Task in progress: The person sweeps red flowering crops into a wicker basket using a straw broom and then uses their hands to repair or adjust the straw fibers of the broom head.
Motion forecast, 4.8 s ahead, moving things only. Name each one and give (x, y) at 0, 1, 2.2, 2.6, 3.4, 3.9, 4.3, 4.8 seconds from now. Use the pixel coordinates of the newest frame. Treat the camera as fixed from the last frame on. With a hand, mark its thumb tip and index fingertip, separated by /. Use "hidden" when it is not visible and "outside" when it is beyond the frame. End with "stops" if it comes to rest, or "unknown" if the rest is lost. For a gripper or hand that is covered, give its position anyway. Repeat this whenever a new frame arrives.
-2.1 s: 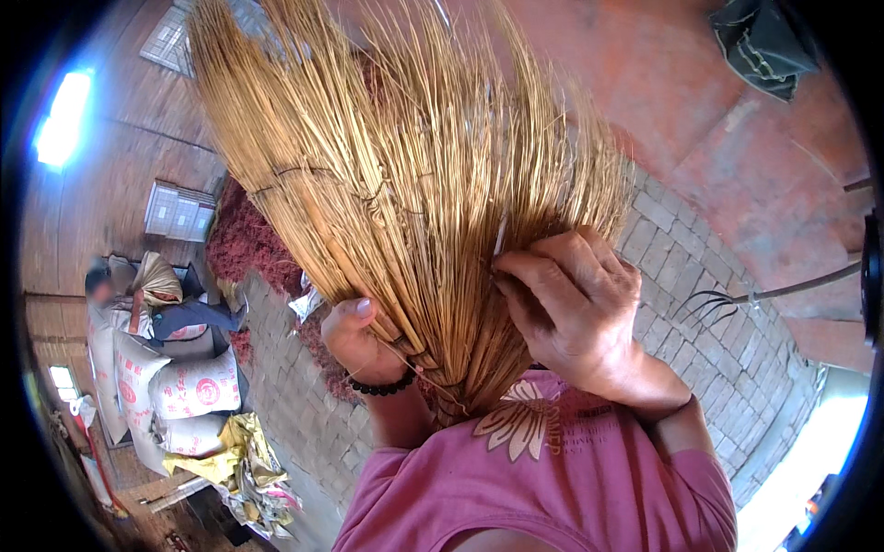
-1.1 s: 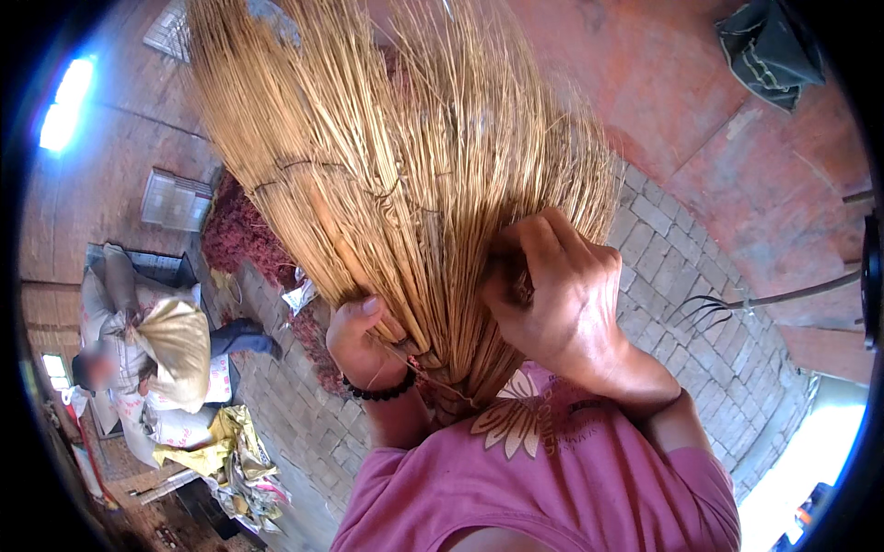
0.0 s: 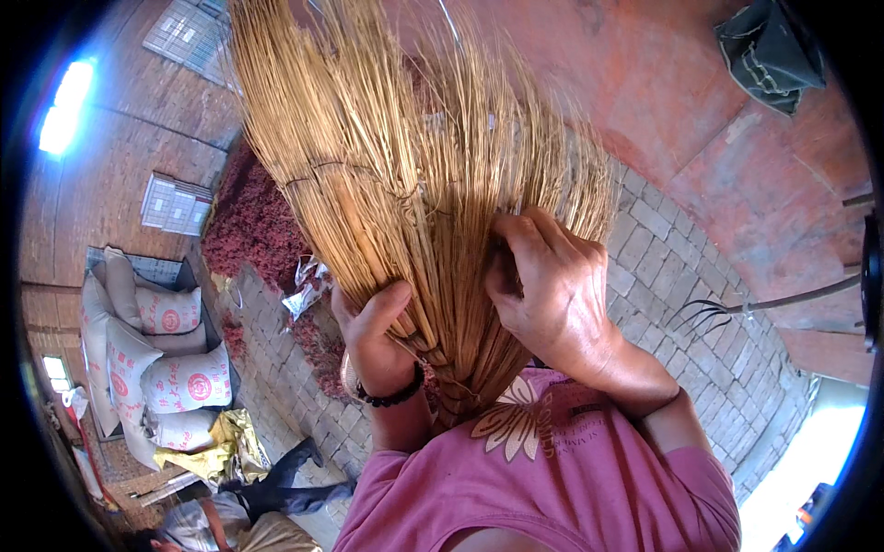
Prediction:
straw broom: (431, 210) (437, 209) (408, 214) (393, 219) (388, 232) (387, 248) (397, 238) (401, 226)
left hand: (395, 290)/(372, 243) (480, 274)/(438, 225) (336, 345)/(370, 269) (388, 355)/(385, 262) (409, 359)/(405, 295) (390, 359)/(372, 304) (391, 350)/(370, 301) (406, 336)/(386, 287)
right hand: (502, 268)/(511, 236) (502, 272)/(499, 229) (518, 263)/(506, 238) (466, 292)/(446, 290) (477, 230)/(459, 218) (490, 234)/(486, 211) (510, 234)/(507, 223) (519, 235)/(516, 220)

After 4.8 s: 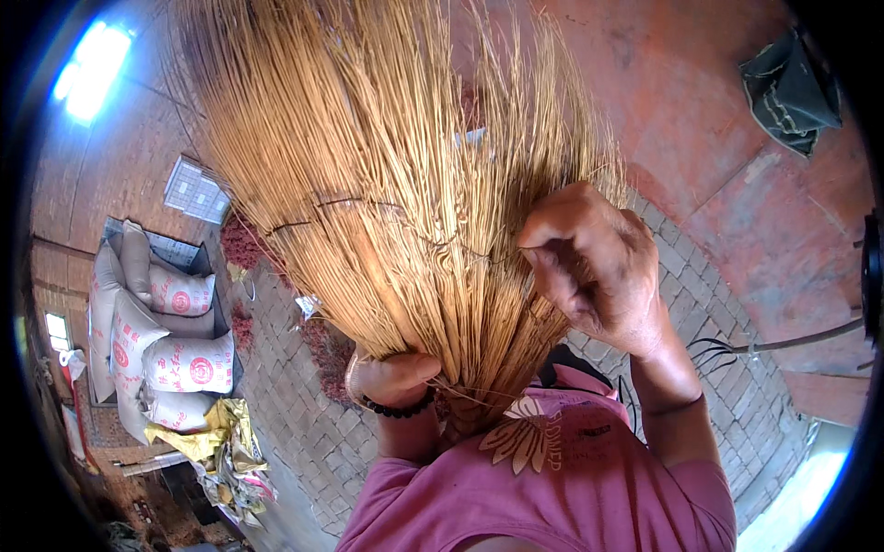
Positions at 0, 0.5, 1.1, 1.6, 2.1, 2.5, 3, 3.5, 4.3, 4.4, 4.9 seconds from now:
straw broom: (428, 237) (443, 222) (443, 215) (449, 218) (448, 225) (452, 231) (456, 231) (411, 236) (440, 237) (449, 239) (460, 259)
left hand: (421, 341)/(407, 293) (440, 322)/(445, 287) (425, 306)/(429, 261) (396, 315)/(406, 261) (395, 321)/(429, 260) (406, 321)/(431, 262) (398, 320)/(427, 265) (341, 311)/(357, 249) (470, 309)/(487, 287) (473, 305)/(490, 283) (482, 328)/(498, 313)
right hand: (535, 256)/(534, 242) (535, 240)/(539, 226) (539, 263)/(533, 258) (524, 279)/(525, 268) (519, 277)/(516, 267) (521, 278)/(519, 269) (517, 285)/(517, 271) (578, 297)/(577, 241) (501, 364)/(483, 341) (504, 367)/(484, 345) (505, 387)/(488, 368)

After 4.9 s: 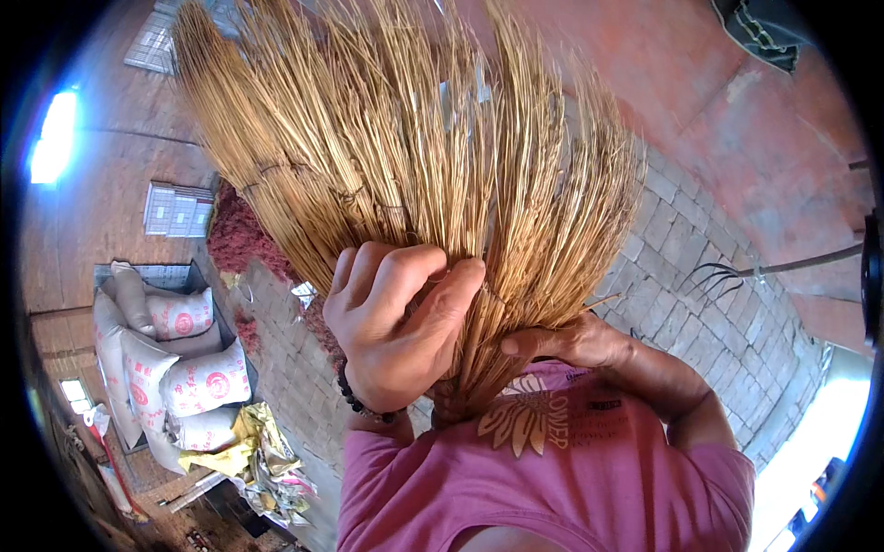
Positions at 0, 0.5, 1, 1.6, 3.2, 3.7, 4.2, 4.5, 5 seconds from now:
straw broom: (425, 214) (403, 252) (416, 270) (434, 252) (431, 249) (405, 242) (393, 232) (398, 222) (390, 226)
left hand: (459, 284)/(472, 266) (421, 317)/(429, 298) (433, 334)/(446, 326) (454, 332)/(488, 321) (315, 326)/(368, 265) (352, 338)/(378, 274) (349, 339)/(372, 276) (355, 329)/(380, 268) (351, 327)/(376, 266)
right hand: (501, 344)/(481, 325) (466, 374)/(450, 353) (469, 387)/(453, 360) (490, 374)/(471, 351) (489, 374)/(474, 347) (488, 342)/(492, 327) (479, 306)/(480, 294) (488, 298)/(497, 289) (488, 301)/(491, 288)

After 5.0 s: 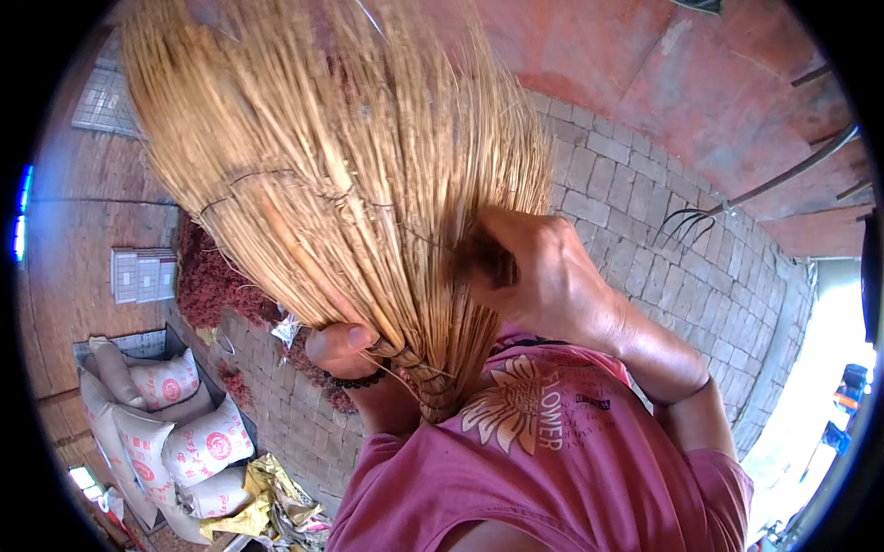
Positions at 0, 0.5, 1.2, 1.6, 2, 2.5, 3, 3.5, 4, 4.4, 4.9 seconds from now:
straw broom: (376, 210) (401, 203) (439, 217) (442, 216) (442, 221) (452, 227) (472, 245) (485, 266) (492, 280) (480, 258) (474, 259)
left hand: (352, 331)/(366, 258) (369, 305)/(386, 237) (417, 293)/(439, 246) (415, 292)/(437, 248) (382, 263)/(352, 234) (465, 250)/(471, 239) (481, 257)/(483, 252) (487, 265)/(495, 259) (492, 276)/(493, 272) (483, 265)/(483, 261) (477, 267)/(479, 262)
right hand: (493, 265)/(493, 252) (502, 274)/(505, 258) (511, 275)/(507, 254) (502, 263)/(506, 253) (502, 262)/(504, 252) (492, 261)/(498, 249) (515, 266)/(514, 254) (525, 263)/(516, 254) (523, 282)/(525, 252) (532, 336)/(519, 291) (500, 278)/(500, 264)

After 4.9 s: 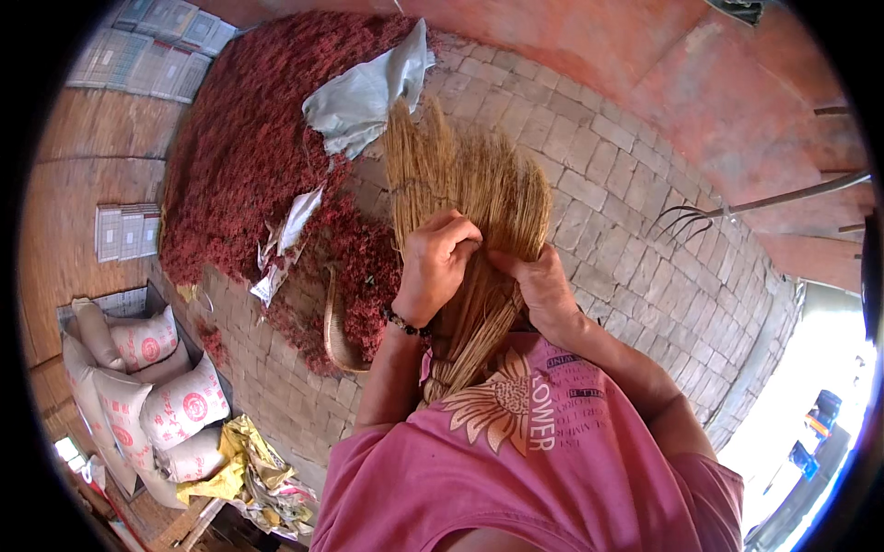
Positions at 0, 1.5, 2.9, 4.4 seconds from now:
straw broom: (466, 232) (462, 244) (455, 254) (446, 240)
left hand: (469, 240)/(471, 236) (471, 255)/(472, 247) (460, 258)/(466, 250) (461, 243)/(460, 240)
right hand: (493, 255)/(494, 239) (491, 237)/(483, 239) (479, 246)/(477, 253) (463, 243)/(471, 241)

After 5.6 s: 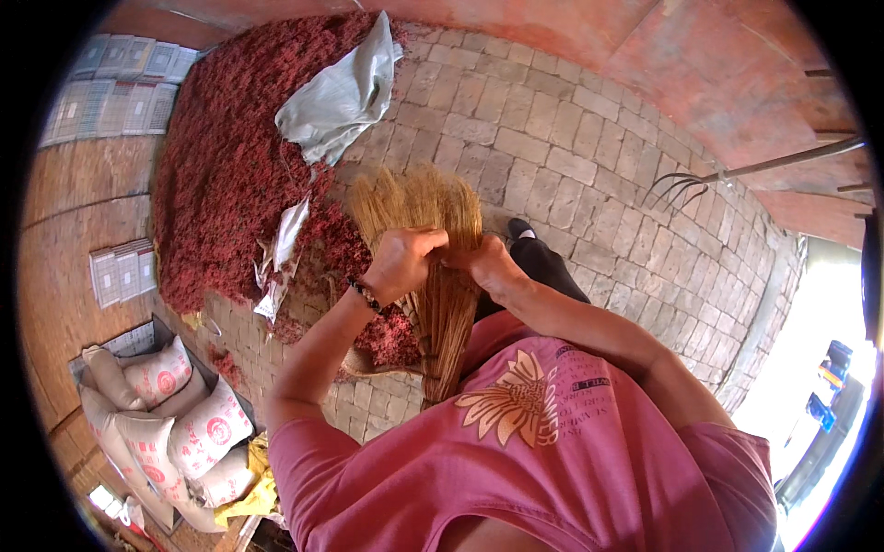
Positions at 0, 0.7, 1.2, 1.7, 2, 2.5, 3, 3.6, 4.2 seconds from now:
straw broom: (431, 259) (432, 262) (430, 256) (424, 233) (394, 198) (328, 219) (342, 171) (346, 150) (355, 141)
left hand: (429, 251)/(441, 242) (430, 259)/(438, 251) (428, 265)/(442, 247) (414, 245)/(424, 224) (390, 233)/(388, 211) (330, 226)/(347, 209) (372, 215)/(373, 205) (368, 214)/(373, 188) (384, 220)/(401, 196)
right hand: (442, 260)/(445, 253) (441, 262)/(449, 262) (445, 260)/(446, 261) (438, 255)/(441, 242) (418, 239)/(422, 217) (411, 247)/(387, 227) (410, 201)/(411, 177) (413, 197)/(412, 164) (425, 196)/(424, 161)

